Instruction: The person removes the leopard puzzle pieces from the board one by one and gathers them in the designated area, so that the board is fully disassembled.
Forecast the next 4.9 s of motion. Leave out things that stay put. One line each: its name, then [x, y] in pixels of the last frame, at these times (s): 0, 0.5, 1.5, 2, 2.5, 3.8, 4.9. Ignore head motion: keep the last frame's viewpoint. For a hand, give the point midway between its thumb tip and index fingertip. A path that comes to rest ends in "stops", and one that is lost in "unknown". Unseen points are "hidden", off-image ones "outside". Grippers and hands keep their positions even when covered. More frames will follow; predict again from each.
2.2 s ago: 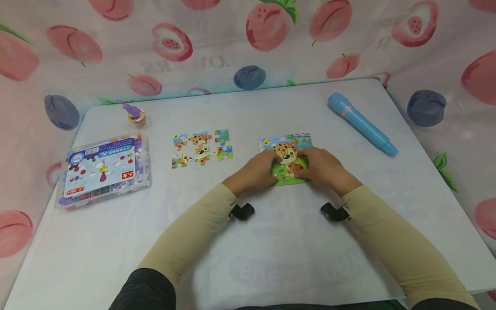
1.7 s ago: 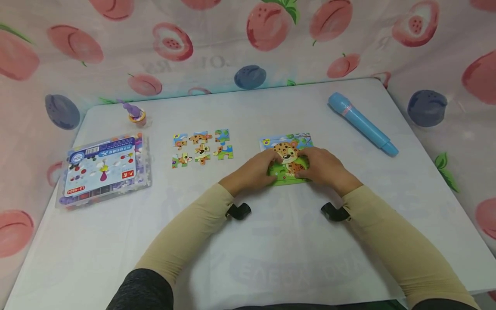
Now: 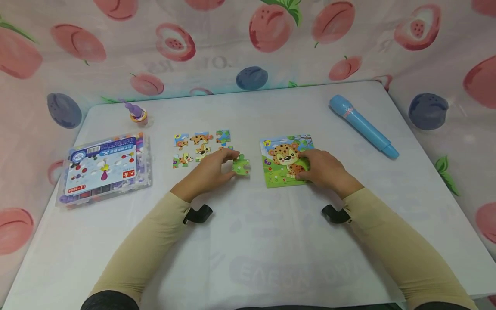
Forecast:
green grass corner puzzle piece: [241, 166] [219, 169] [179, 173] [176, 178] stops
left hand: [239, 165] [215, 169] [176, 172] [175, 177] [177, 177] [235, 178] [279, 172]

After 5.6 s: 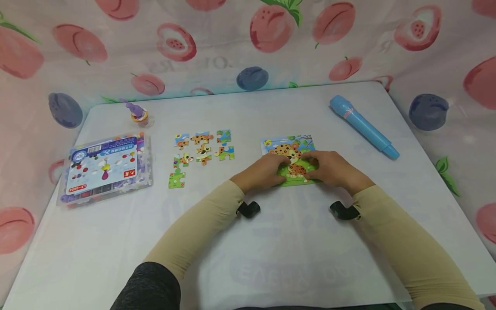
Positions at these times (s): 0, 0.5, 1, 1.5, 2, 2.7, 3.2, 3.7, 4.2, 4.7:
leopard body puzzle piece: [295, 174] [295, 173] [295, 171] [292, 171] [278, 171] [245, 169] [227, 171] [210, 174] [200, 177] [201, 178]
left hand: [290, 171] [292, 170] [292, 169] [288, 168] [274, 168] [242, 167] [225, 169] [207, 171] [197, 175] [198, 176]

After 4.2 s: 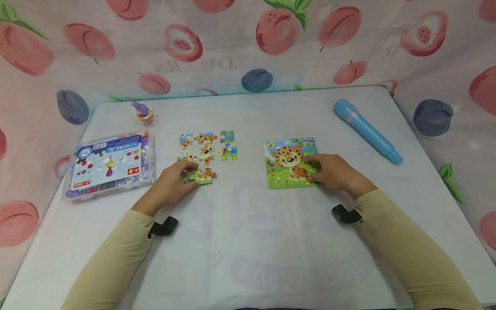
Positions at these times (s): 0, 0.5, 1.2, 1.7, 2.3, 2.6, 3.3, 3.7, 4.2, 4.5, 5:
left hand: [200, 175] [201, 176] [204, 173] [204, 171] [220, 165] [241, 166] [275, 170] [289, 168] [302, 168] [306, 170] [307, 169]

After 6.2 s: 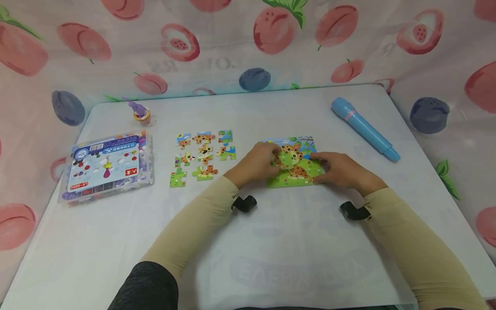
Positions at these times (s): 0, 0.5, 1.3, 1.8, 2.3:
light green corner puzzle piece: [288, 158] [268, 159] [237, 163] [229, 171] [228, 173]
left hand: [282, 160] [263, 159] [232, 164] [225, 170] [225, 173]

